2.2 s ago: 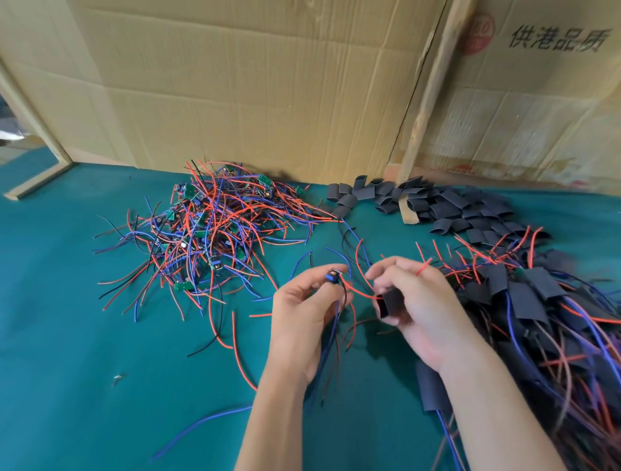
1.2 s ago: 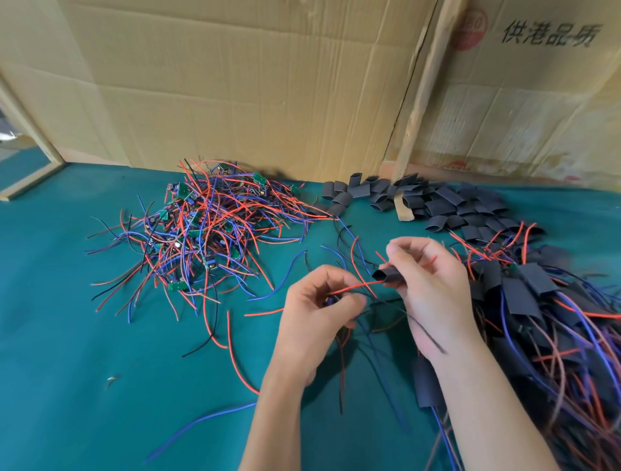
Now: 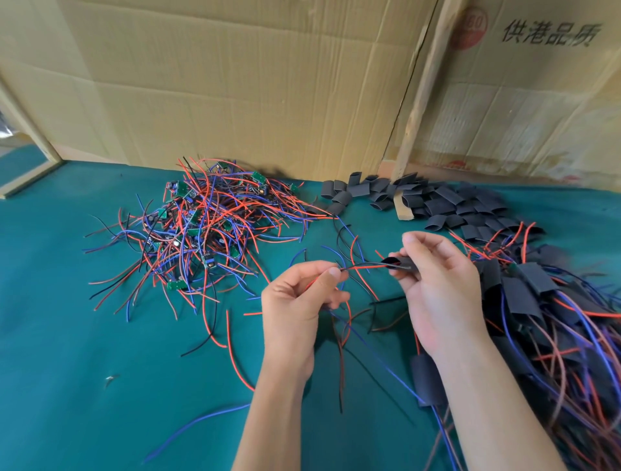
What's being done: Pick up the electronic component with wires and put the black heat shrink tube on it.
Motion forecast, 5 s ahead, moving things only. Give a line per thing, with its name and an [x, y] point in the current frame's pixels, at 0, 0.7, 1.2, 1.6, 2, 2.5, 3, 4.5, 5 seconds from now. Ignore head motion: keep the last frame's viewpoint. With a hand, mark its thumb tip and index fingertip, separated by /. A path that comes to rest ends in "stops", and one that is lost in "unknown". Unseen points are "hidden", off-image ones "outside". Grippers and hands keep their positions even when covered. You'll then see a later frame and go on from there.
small circuit board with wires: hidden hidden hidden hidden hidden [340, 316] [369, 294] [382, 296] [382, 296]
black heat shrink tube: [400, 263] [405, 259] [403, 260] [403, 260] [401, 264] [362, 289] [396, 281] stops
left hand: [335, 273]/[338, 272] [327, 272]/[326, 270] [326, 274]/[325, 272] [326, 273]/[325, 273] [345, 277]/[345, 274] [346, 303]/[350, 276] [372, 307]/[364, 279] [384, 307]/[383, 301] [380, 307]/[376, 299]
right hand: [405, 238]/[407, 241] [415, 235]/[416, 237] [414, 232]/[414, 236] [416, 234]/[415, 239] [400, 234]/[429, 229] [351, 257]/[357, 243] [391, 241]/[400, 246] [408, 226]/[399, 247] [411, 229]/[402, 244]

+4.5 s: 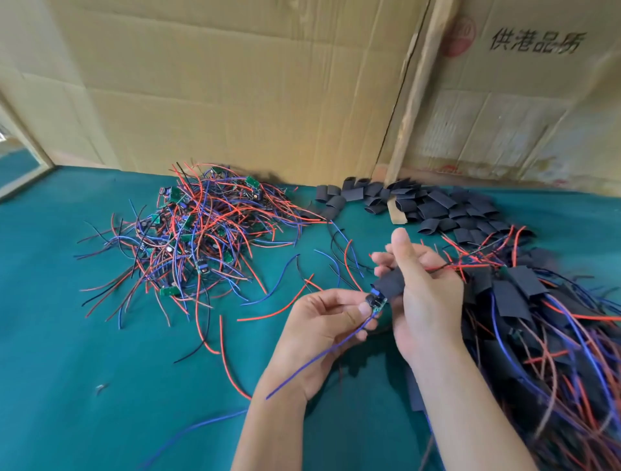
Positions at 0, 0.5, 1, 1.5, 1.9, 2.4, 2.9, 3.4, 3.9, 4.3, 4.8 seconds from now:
small circuit board with wires: [376, 301] [375, 301] [370, 303] [371, 299] [427, 271] hidden hidden hidden hidden hidden hidden
black heat shrink tube: [391, 285] [393, 285] [377, 286] [374, 292] [427, 264] [519, 292] stops
loose red wire: hidden hidden hidden hidden hidden hidden hidden [342, 282] [347, 331] stops
left hand: [377, 312]/[376, 306] [373, 312]/[369, 304] [370, 311]/[356, 298] [370, 307]/[351, 295] [390, 304]/[368, 299] [340, 292]/[344, 288] [331, 293]/[336, 285] [297, 262]/[314, 259] [309, 276]/[309, 260] [301, 280]/[304, 269] [289, 263]/[301, 263]
right hand: [400, 232]/[392, 251] [402, 234]/[394, 249] [385, 229]/[380, 268] [385, 229]/[369, 268] [412, 203]/[413, 251] [453, 203]/[463, 213] [251, 244]/[252, 249] [365, 305]/[367, 311] [305, 233]/[286, 228] [306, 217]/[293, 220] [337, 294]/[320, 297]

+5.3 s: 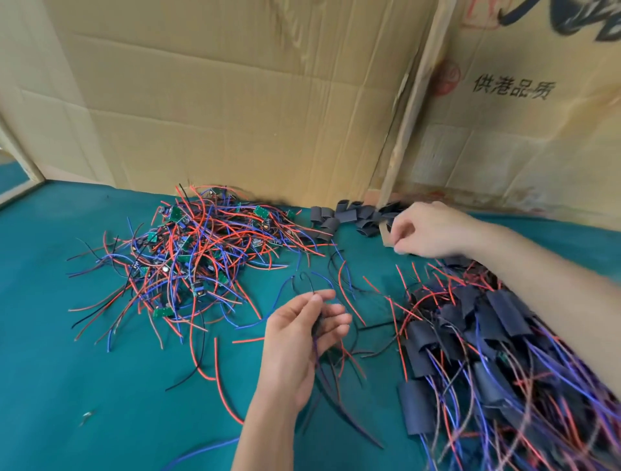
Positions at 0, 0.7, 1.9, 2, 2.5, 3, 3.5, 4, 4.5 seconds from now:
small circuit board with wires: [316, 325] [330, 330] [322, 334] [323, 334] hidden hidden hidden [333, 335] [339, 341]
black heat shrink tube: hidden [414, 248] [334, 302] [335, 303] [411, 268] [368, 282] [361, 301] [352, 318] [350, 331]
left hand: [318, 298]/[335, 296] [334, 312]/[345, 293] [321, 298]/[333, 299] [324, 302]/[331, 294] [339, 312]/[356, 306] [343, 314]/[365, 306] [333, 330]/[342, 299] [334, 362]/[351, 288] [343, 371]/[361, 280]
right hand: [399, 251]/[394, 251] [412, 259]/[412, 242] [325, 316]/[330, 293] [326, 319]/[330, 296] [411, 272]/[427, 258] [359, 289]/[369, 265] [357, 302]/[370, 282] [353, 324]/[356, 302] [353, 342]/[350, 315]

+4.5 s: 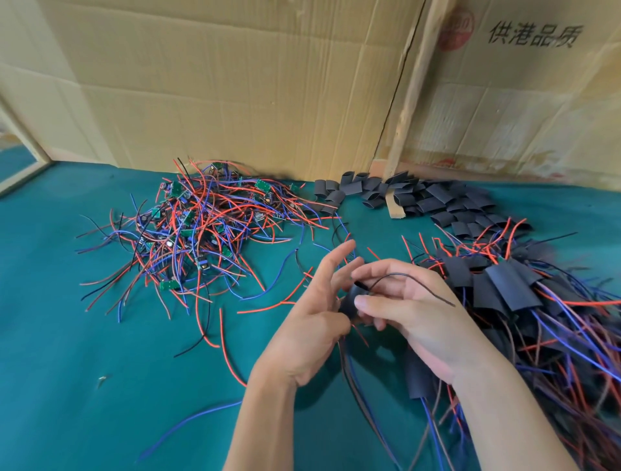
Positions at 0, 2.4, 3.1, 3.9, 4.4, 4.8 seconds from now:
small circuit board with wires: hidden [320, 216] [343, 291] [341, 295] [337, 295] [328, 302]
black heat shrink tube: hidden hidden hidden hidden [400, 190] [341, 280]
left hand: [347, 337]/[364, 249] [321, 267]/[329, 261] [339, 273]/[351, 277] [336, 277]/[347, 271] [332, 271]/[343, 270] [336, 270]/[350, 274]
right hand: [356, 309]/[353, 283] [310, 214]/[308, 214] [417, 216]/[414, 221] [448, 215]/[444, 209] [391, 210]/[394, 186] [331, 303]/[329, 271]

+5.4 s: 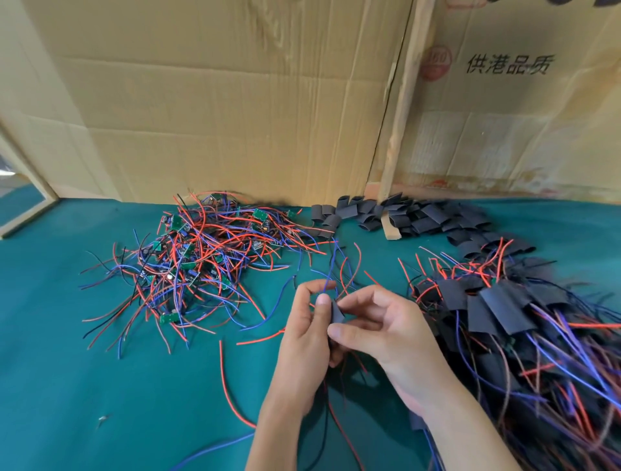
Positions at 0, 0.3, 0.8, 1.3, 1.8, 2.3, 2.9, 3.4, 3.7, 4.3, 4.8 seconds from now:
small circuit board with wires: hidden hidden hidden hidden [310, 339] hidden hidden hidden hidden hidden [334, 346]
black heat shrink tube: [335, 313] [337, 312] [341, 316] [356, 302] [393, 265] [388, 269] [382, 278] [382, 283] [360, 296] [360, 288] [355, 295]
left hand: [323, 293]/[338, 291] [327, 294]/[352, 301] [335, 309]/[353, 297] [321, 305]/[343, 293] [305, 305]/[329, 297] [317, 316]/[342, 311] [316, 317]/[338, 318] [302, 311]/[326, 310] [312, 313]/[331, 304] [325, 302]/[331, 298] [338, 336]/[347, 291]
right hand: [330, 334]/[340, 313] [332, 330]/[346, 312] [323, 339]/[330, 303] [353, 308]/[362, 286] [403, 265]/[411, 265] [399, 269]/[402, 265] [393, 273]/[392, 267] [388, 287]/[387, 263] [366, 299]/[369, 270] [366, 292]/[370, 269] [357, 297]/[367, 281]

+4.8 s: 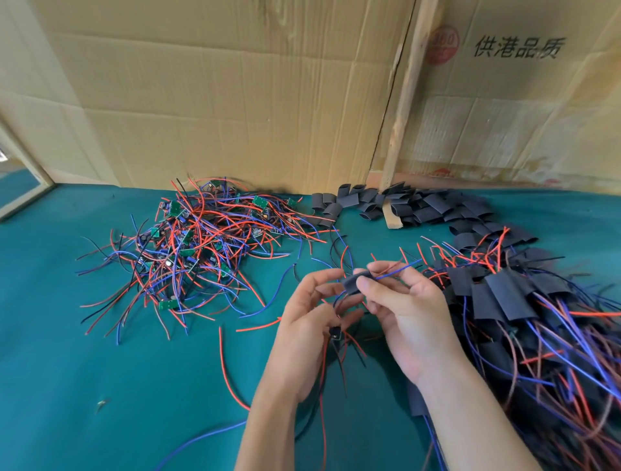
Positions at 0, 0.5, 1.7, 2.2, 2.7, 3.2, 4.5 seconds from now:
small circuit board with wires: [335, 333] [348, 296] [347, 297] [372, 239] hidden hidden hidden
black heat shrink tube: [357, 283] [364, 279] [352, 290] [378, 233] [512, 297] [512, 297] hidden
left hand: [339, 323]/[348, 278] [345, 305]/[349, 296] [352, 295]/[346, 287] [354, 252]/[379, 228] [321, 257]/[336, 249] [212, 307]/[209, 297] [370, 257]/[393, 303]
right hand: [359, 285]/[369, 269] [373, 281]/[375, 256] [351, 294]/[348, 279] [362, 281]/[348, 292] [343, 299]/[339, 298] [300, 318]/[293, 318] [371, 276]/[391, 252]

